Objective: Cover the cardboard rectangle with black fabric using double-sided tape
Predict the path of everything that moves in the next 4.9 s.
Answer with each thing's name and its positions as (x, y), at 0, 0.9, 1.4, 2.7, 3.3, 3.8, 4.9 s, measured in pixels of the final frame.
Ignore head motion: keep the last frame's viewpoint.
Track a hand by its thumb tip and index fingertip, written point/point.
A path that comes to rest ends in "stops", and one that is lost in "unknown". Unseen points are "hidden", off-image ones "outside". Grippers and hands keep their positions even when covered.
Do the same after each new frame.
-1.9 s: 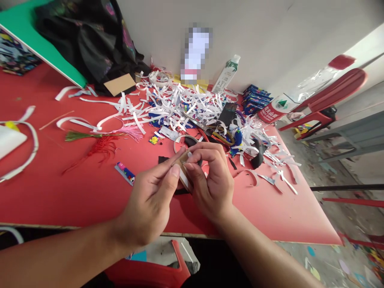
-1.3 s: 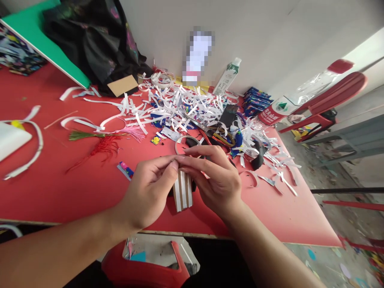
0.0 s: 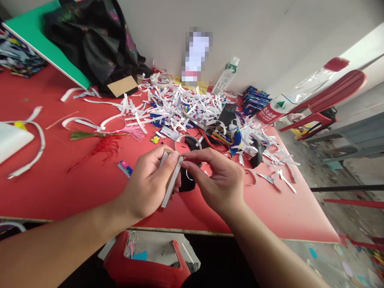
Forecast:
brown cardboard rectangle with tape: (171, 179) (169, 186) (168, 189) (191, 173) (190, 177) (190, 181) (188, 183)
left hand: (183, 150)/(179, 167) (178, 155)/(177, 172) (179, 155)/(176, 174) (195, 160)/(193, 158) (191, 157)/(197, 157) (193, 159)/(198, 159) (189, 161)/(198, 180)
right hand: (185, 160)/(185, 159) (181, 162)/(181, 167) (181, 170)/(181, 172) (198, 154)/(198, 152) (187, 161)/(185, 163) (187, 162)/(182, 163) (191, 165)/(190, 171)

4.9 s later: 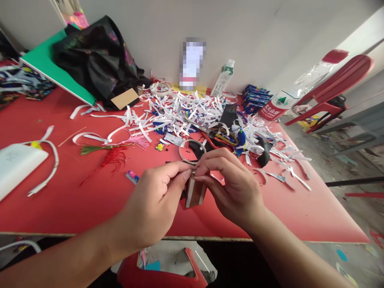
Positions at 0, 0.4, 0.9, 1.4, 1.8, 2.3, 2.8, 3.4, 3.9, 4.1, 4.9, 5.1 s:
brown cardboard rectangle with tape: (196, 190) (193, 192) (195, 194) (193, 184) (192, 184) (191, 193) (190, 193) (190, 195) (189, 171) (190, 171) (193, 170) (195, 170)
left hand: (195, 168)/(205, 185) (194, 169)/(204, 186) (191, 168)/(201, 178) (186, 175)/(197, 181) (184, 178)/(195, 190) (187, 170)/(193, 188) (188, 171)/(190, 192) (188, 166)/(190, 184) (194, 161)/(198, 170) (194, 165)/(198, 175) (190, 171)/(198, 172) (192, 168)/(200, 170)
right hand: (197, 171)/(197, 177) (198, 171)/(198, 177) (204, 173)/(200, 172) (202, 173)/(197, 177) (203, 172)/(197, 179) (201, 176)/(201, 180) (199, 179)/(193, 184) (194, 165)/(194, 171) (196, 169)/(186, 166) (196, 168)/(187, 169) (195, 168)/(192, 171) (194, 166)/(194, 167)

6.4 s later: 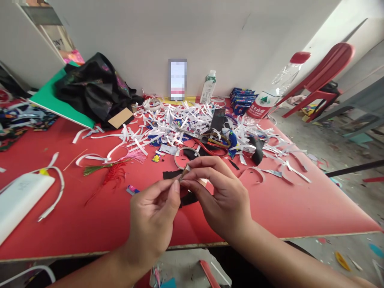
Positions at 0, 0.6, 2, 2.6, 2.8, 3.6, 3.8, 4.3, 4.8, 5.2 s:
brown cardboard rectangle with tape: (185, 174) (184, 174) (181, 174) (183, 177) (182, 178) (173, 161) (154, 149) (195, 189) (188, 200) (185, 199)
white tape backing strip: hidden hidden hidden hidden hidden (183, 172) (187, 162) hidden hidden hidden
white tape backing strip: hidden hidden hidden hidden hidden (174, 154) (156, 143) (199, 184) (194, 197) (192, 198)
left hand: (181, 181)/(188, 177) (178, 179)/(188, 177) (178, 176)/(183, 178) (176, 181)/(184, 179) (178, 182)/(185, 180) (152, 155)/(153, 161) (132, 148)/(134, 151) (178, 169)/(179, 174) (181, 171)/(178, 184) (182, 173)/(182, 182)
right hand: (188, 175)/(184, 180) (188, 178)/(185, 181) (187, 178)/(178, 182) (188, 177)/(183, 182) (188, 176)/(182, 181) (198, 169)/(197, 174) (212, 159)/(211, 165) (205, 160)/(196, 158) (185, 180)/(177, 182) (185, 182)/(179, 183)

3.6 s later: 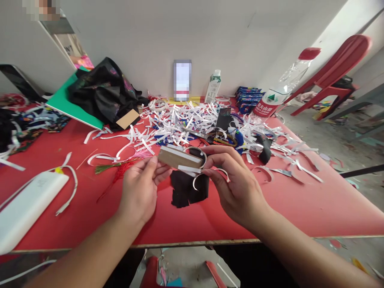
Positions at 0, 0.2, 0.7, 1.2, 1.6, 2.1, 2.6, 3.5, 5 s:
brown cardboard rectangle with tape: (180, 159) (161, 149) (202, 187) (195, 197) (193, 197) (186, 211) (185, 219) (181, 205) (177, 181)
white tape backing strip: (191, 170) (194, 161) hidden hidden hidden hidden hidden hidden hidden
white tape backing strip: (181, 153) (162, 142) (207, 182) (202, 195) (199, 196) (193, 212) (192, 218) (185, 207) hidden
left hand: (160, 154)/(160, 159) (141, 148)/(143, 151) (186, 167)/(186, 172) (188, 169)/(185, 182) (190, 171)/(189, 180) (195, 176)/(190, 188) (192, 184)/(191, 199) (186, 176)/(186, 188) unknown
right hand: (205, 167)/(204, 172) (219, 158)/(219, 163) (212, 159)/(202, 156) (193, 178)/(184, 180) (192, 180)/(187, 181) (191, 184)/(189, 186) (189, 190)/(195, 193) (193, 188)/(191, 194) (175, 204)/(181, 173)

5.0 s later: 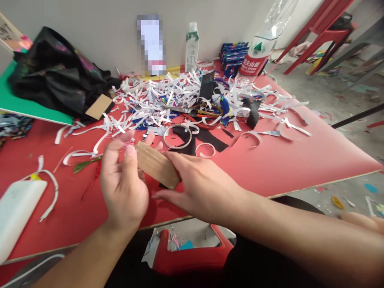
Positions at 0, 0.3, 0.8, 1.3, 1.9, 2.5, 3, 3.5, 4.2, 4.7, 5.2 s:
brown cardboard rectangle with tape: (158, 165) (155, 157) (122, 150) (127, 151) (96, 149) (79, 156) (72, 156) (186, 179) (183, 183) (185, 184) (186, 194)
black fabric rectangle: hidden hidden (174, 166) (179, 131) (179, 76) (187, 178) stops
right hand: (157, 188)/(162, 156) (157, 183)/(167, 173) (192, 167)/(195, 166) (189, 124)/(187, 124) (174, 50)/(164, 64) (187, 193)/(169, 185) (175, 210)/(167, 193) (209, 194)/(203, 171) (210, 193)/(206, 164) (213, 191)/(206, 161) (207, 208)/(185, 192)

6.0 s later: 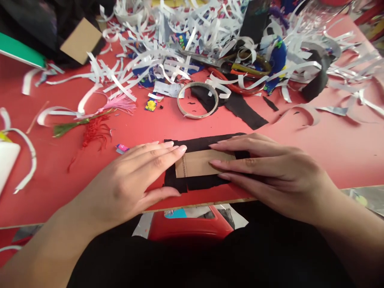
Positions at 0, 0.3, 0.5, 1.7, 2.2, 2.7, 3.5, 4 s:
brown cardboard rectangle with tape: (204, 162) (203, 162) (202, 161) (204, 158) (204, 158) (204, 158) (207, 156) (159, 99)
black fabric rectangle: (205, 162) (205, 162) (205, 162) (205, 162) (205, 162) (205, 162) (217, 156) (164, 106)
left hand: (177, 187)/(192, 152) (175, 186)/(184, 151) (174, 184)/(181, 147) (196, 200)/(208, 162) (216, 195)/(215, 161) (221, 195)/(219, 172) (204, 159)/(222, 122) (182, 97)/(172, 89)

